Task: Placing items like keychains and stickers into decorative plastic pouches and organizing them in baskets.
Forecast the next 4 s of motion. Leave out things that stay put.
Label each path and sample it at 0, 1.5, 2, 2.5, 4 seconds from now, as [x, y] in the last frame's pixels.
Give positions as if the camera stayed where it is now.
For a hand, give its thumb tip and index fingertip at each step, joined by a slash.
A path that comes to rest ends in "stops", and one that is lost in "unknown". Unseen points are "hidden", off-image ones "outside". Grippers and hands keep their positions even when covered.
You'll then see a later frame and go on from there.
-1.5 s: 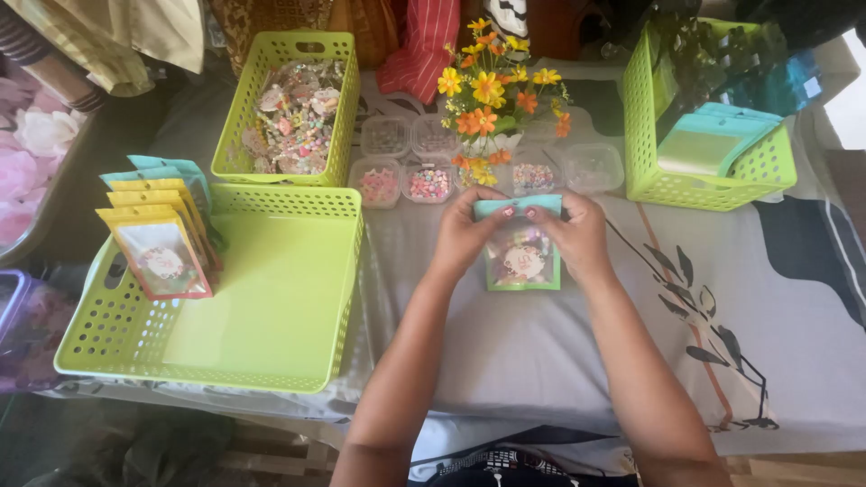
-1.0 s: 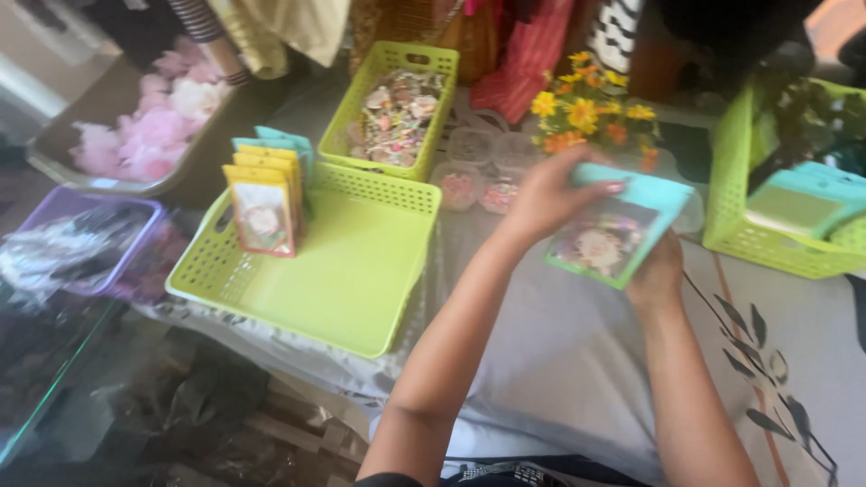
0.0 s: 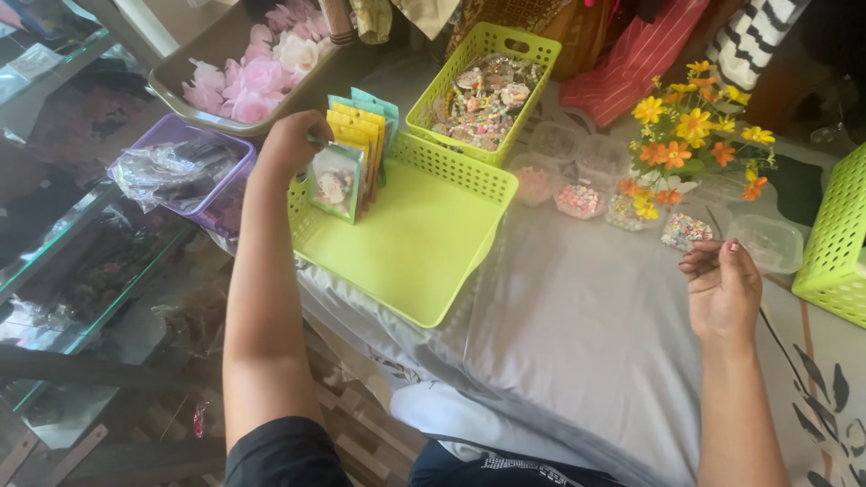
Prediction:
teal and green window pouch: [337, 181] [334, 160] [352, 183] stops
teal and green window pouch: outside outside outside outside [640, 315]
left hand: [321, 150]/[327, 137] [377, 181]/[343, 173] [681, 280]/[668, 262] [670, 299]/[663, 287] [635, 251]/[667, 283]
right hand: [733, 244]/[708, 251] [718, 246]/[698, 247] [784, 246]/[762, 247] outside [676, 274]/[675, 261]

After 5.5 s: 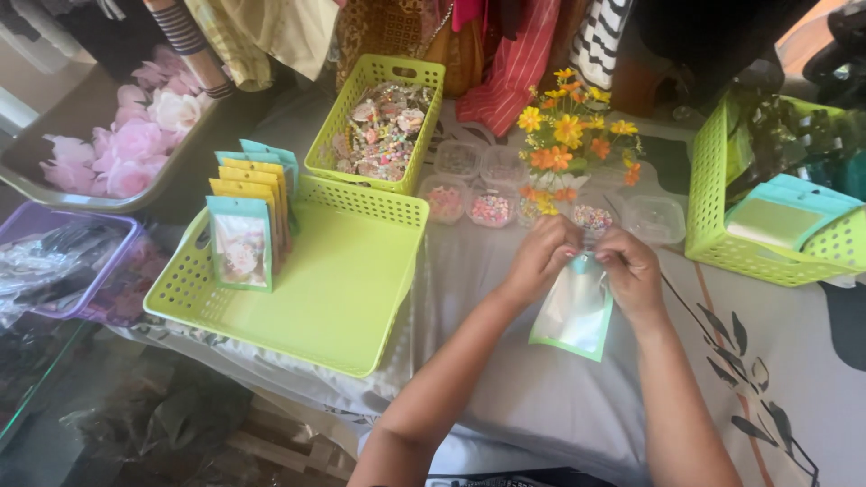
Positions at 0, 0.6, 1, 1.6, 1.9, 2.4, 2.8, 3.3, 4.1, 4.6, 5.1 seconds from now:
teal and green window pouch: [574, 306] [577, 299] [573, 298] [575, 298] [574, 298] [576, 290] [576, 290] [577, 289] [580, 291] [581, 297] [590, 299]
beaded keychain with pink charm: hidden hidden hidden [351, 80] [368, 66] [596, 123] [595, 173] [591, 217] [589, 222] [592, 230] [580, 245]
left hand: [579, 251]/[573, 248] [425, 76]/[409, 70] [368, 124]/[358, 113] [342, 73]/[338, 69] [347, 48]/[356, 41] [593, 101]/[604, 106] [589, 158]/[601, 161] [580, 218]/[600, 210] [575, 236]/[590, 224] [581, 251]/[578, 231] [570, 264]/[564, 250]

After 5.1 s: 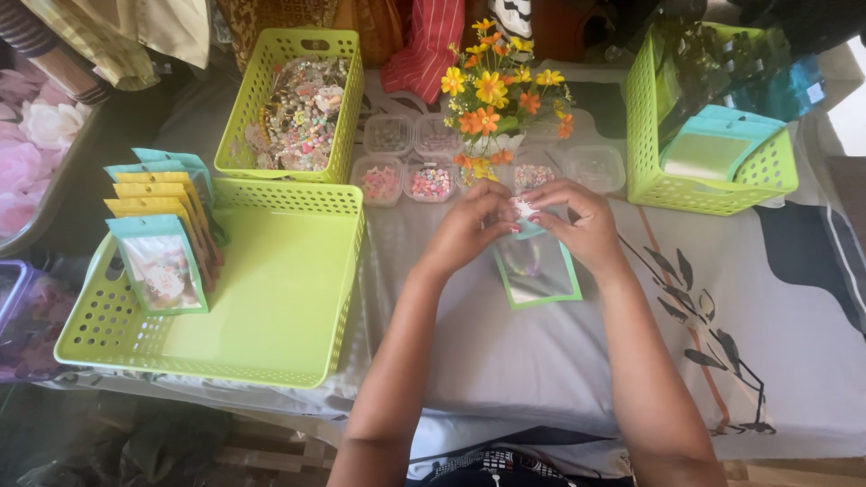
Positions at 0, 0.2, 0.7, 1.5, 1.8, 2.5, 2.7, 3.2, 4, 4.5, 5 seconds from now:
teal and green window pouch: [537, 264] [537, 260] [533, 263] [529, 260] [520, 270] [514, 269] [507, 274] [515, 251] [510, 250] [513, 253] [519, 242]
beaded keychain with pink charm: [524, 210] [527, 210] [531, 223] [528, 243] [526, 256] [514, 262] [506, 268] [511, 255] [503, 263] [507, 264] [510, 254]
left hand: [516, 231]/[509, 217] [519, 233]/[515, 216] [524, 237]/[519, 227] [517, 229]/[511, 220] [517, 230]/[510, 222] [518, 230]/[510, 219] [520, 229]/[509, 217] [501, 208]/[496, 213] [502, 206]/[497, 210] [511, 221]/[516, 225] [514, 223]/[519, 210]
right hand: [531, 219]/[536, 208] [535, 214]/[538, 206] [544, 220]/[545, 214] [533, 234]/[534, 216] [533, 238]/[534, 213] [522, 249]/[521, 193] [521, 250]/[518, 196] [533, 236]/[534, 190] [521, 239]/[516, 192] [525, 239]/[518, 195] [533, 221]/[543, 168]

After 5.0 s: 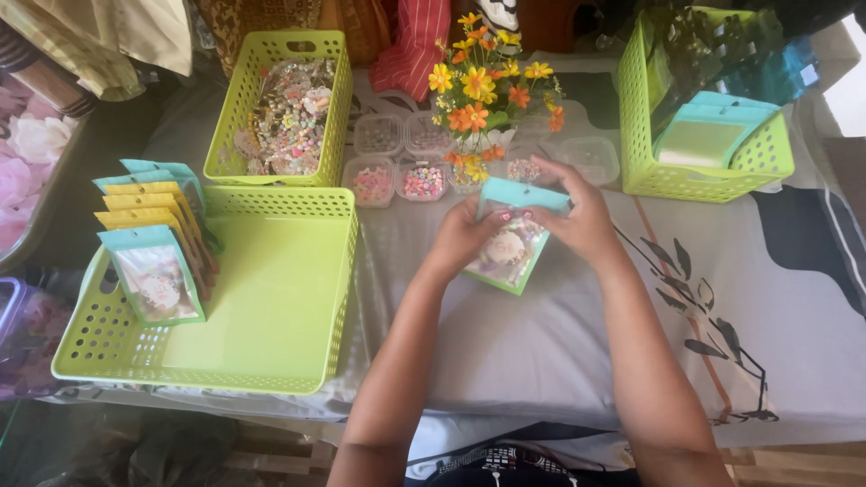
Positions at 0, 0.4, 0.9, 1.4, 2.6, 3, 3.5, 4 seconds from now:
teal and green window pouch: [513, 235] [512, 232] [506, 241] [506, 235] [478, 224] [219, 238] [157, 282] [166, 300]
beaded keychain with pink charm: [505, 248] [505, 244] [503, 253] [504, 248] [472, 231] [222, 248] [158, 287] [167, 313]
left hand: [508, 217]/[512, 203] [512, 216]/[503, 187] [503, 206]/[499, 197] [503, 202]/[497, 192] [477, 195]/[491, 162] [191, 225]/[201, 198] [127, 251]/[138, 236] [162, 267]/[127, 245]
right hand: [526, 214]/[533, 159] [523, 209]/[533, 160] [523, 210]/[528, 208] [525, 207]/[534, 205] [561, 193]/[532, 197] [517, 208]/[503, 222] [510, 216]/[503, 223] [509, 221]/[501, 227]

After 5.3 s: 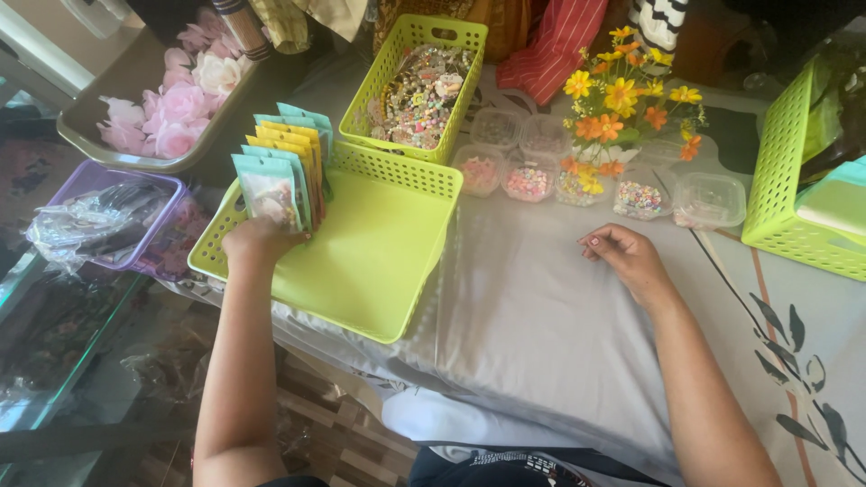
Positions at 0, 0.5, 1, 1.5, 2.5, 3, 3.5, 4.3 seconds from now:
left hand: [309, 239]/[275, 232] [364, 217]/[338, 201] [625, 270]/[618, 254] [628, 267]/[619, 256] [625, 271]/[619, 261] stops
right hand: [592, 240]/[583, 245] [589, 240]/[582, 243] [762, 179]/[779, 165] outside outside outside outside outside

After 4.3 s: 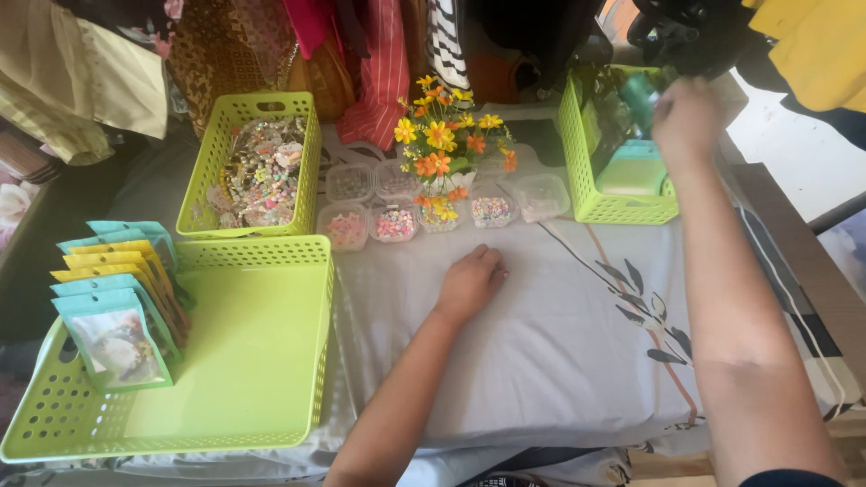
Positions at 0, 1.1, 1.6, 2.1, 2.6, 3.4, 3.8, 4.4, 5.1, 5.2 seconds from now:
shiny green foil pouch: [641, 103] [487, 287] [489, 286] [487, 285] [488, 287] [482, 288] [479, 276] [481, 275] [482, 278] [480, 283]
lime green basket of empty pouches: [620, 153] [620, 153] [636, 159] [646, 181] stops
beaded bracelet: hidden hidden hidden hidden hidden hidden hidden hidden [270, 137] [313, 135]
left hand: [504, 275]/[497, 268] [457, 232]/[530, 255] [458, 229]/[521, 243] [451, 230]/[516, 238] [456, 238]/[511, 248] [454, 237]/[492, 241] [384, 189]/[405, 179] [256, 181]/[248, 168] [251, 120]/[253, 125] [291, 104]/[299, 111]
right hand: [666, 104]/[666, 108] [575, 202]/[591, 169] [642, 214]/[649, 212] [661, 243]/[664, 233] [498, 264]/[488, 242] [494, 257]/[492, 259] [508, 253]/[511, 252] [512, 251]/[512, 251] [511, 256]/[509, 254] [509, 260]/[507, 257]

